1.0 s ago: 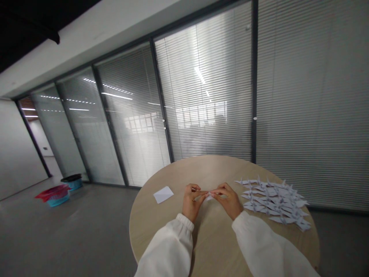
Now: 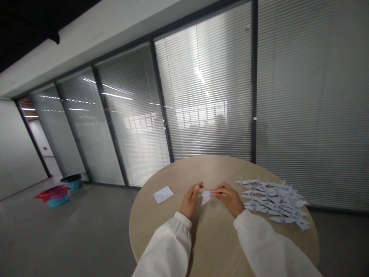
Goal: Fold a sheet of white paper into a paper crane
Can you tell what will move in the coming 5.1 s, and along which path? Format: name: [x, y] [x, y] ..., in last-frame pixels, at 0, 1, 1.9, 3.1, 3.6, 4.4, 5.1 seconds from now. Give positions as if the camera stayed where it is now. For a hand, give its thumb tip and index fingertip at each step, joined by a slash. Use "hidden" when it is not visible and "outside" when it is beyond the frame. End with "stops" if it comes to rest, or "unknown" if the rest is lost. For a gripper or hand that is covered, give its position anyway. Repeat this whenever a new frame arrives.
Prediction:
white origami paper: [206, 196] [207, 190] [208, 192] [210, 195] [209, 196] [211, 202] [212, 201]
left hand: [200, 189]/[205, 186] [205, 194]/[204, 183] [205, 193]/[206, 189] [211, 197]/[210, 194] [211, 200]/[208, 189] [212, 202]/[212, 206] [213, 203]/[213, 209]

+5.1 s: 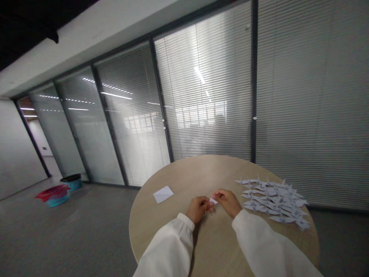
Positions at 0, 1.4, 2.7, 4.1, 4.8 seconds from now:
left hand: [214, 203]/[214, 209] [209, 198]/[211, 196] [210, 198]/[210, 199] [210, 198]/[209, 204] [210, 197]/[209, 203]

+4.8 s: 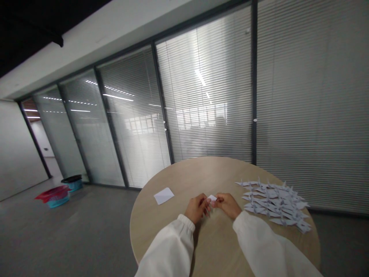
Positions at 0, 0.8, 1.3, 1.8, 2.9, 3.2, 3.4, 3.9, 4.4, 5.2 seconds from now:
left hand: [210, 199]/[210, 205] [210, 197]/[209, 203] [209, 197]/[208, 203] [209, 197]/[208, 201] [206, 193]/[208, 196] [205, 193]/[207, 196] [206, 194]/[207, 194] [207, 195]/[208, 193] [212, 201]/[213, 198] [215, 203]/[213, 208]
right hand: [211, 203]/[213, 205] [213, 196]/[214, 203] [211, 199]/[213, 206] [210, 201]/[213, 209] [209, 205]/[210, 210] [210, 208]/[211, 202] [211, 209]/[211, 204] [210, 206]/[209, 202] [212, 196]/[210, 200] [215, 193]/[213, 197]

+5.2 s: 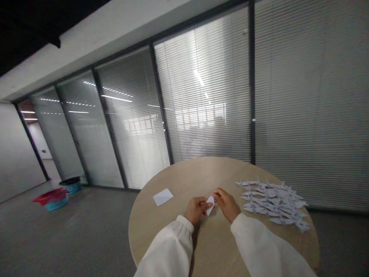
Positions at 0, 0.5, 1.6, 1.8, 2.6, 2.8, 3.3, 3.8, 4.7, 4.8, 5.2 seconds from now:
white origami paper: [210, 204] [206, 197] [209, 201] [210, 201] [207, 199] [208, 199] [209, 197] [204, 199] stops
left hand: [214, 204]/[212, 209] [207, 197]/[208, 200] [210, 202]/[207, 206] [211, 203]/[208, 206] [207, 196]/[206, 204] [207, 197]/[205, 200] [209, 198]/[211, 197] [203, 195]/[205, 198] stops
right hand: [214, 194]/[212, 197] [210, 199]/[210, 198] [211, 199]/[210, 203] [211, 199]/[211, 203] [211, 196]/[211, 202] [210, 196]/[210, 202] [211, 198]/[210, 200] [209, 206]/[204, 199] [207, 212]/[205, 202] stops

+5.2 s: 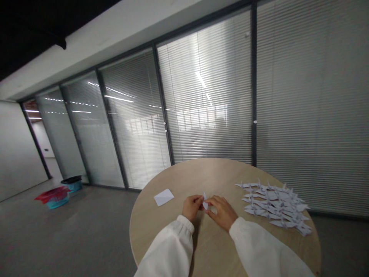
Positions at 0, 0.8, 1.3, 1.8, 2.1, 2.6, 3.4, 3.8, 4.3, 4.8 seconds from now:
white origami paper: [205, 202] [207, 204] [207, 208] [207, 210] [208, 204] [210, 205] [209, 203] [210, 204] [209, 206] [209, 207]
left hand: [205, 198]/[206, 202] [206, 200]/[207, 203] [209, 204]/[210, 206] [210, 204]/[211, 207] [207, 198]/[209, 202] [211, 203]/[211, 204] [209, 200]/[209, 201] [210, 199]/[210, 200] stops
right hand: [208, 211]/[205, 204] [207, 211]/[205, 207] [209, 213]/[207, 209] [208, 210]/[208, 210] [212, 199]/[211, 201] [213, 198]/[212, 201] [210, 201]/[211, 205] [210, 202]/[212, 207] [207, 205]/[208, 209] [206, 205]/[205, 210]

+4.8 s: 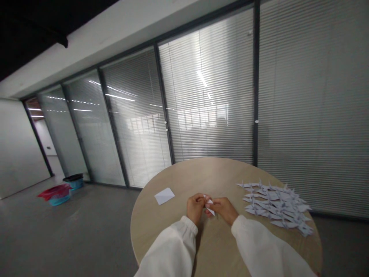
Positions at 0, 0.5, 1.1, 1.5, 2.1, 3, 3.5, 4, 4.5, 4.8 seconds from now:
white origami paper: [210, 206] [207, 202] [206, 197] [208, 195] [209, 199] stops
left hand: [209, 197]/[208, 199] [205, 194]/[206, 197] [200, 190]/[203, 194] [202, 191]/[203, 195] [207, 196]/[207, 199] [209, 198]/[208, 199] [210, 198]/[209, 199] [211, 198]/[210, 200] [213, 201]/[212, 199] [212, 201]/[210, 199]
right hand: [206, 205]/[206, 209] [207, 205]/[206, 209] [211, 198]/[211, 203] [214, 194]/[216, 201] [212, 201]/[211, 196] [211, 203]/[211, 202] [212, 200]/[212, 201] [213, 199]/[213, 200] [214, 199]/[218, 195] [213, 199]/[217, 191]

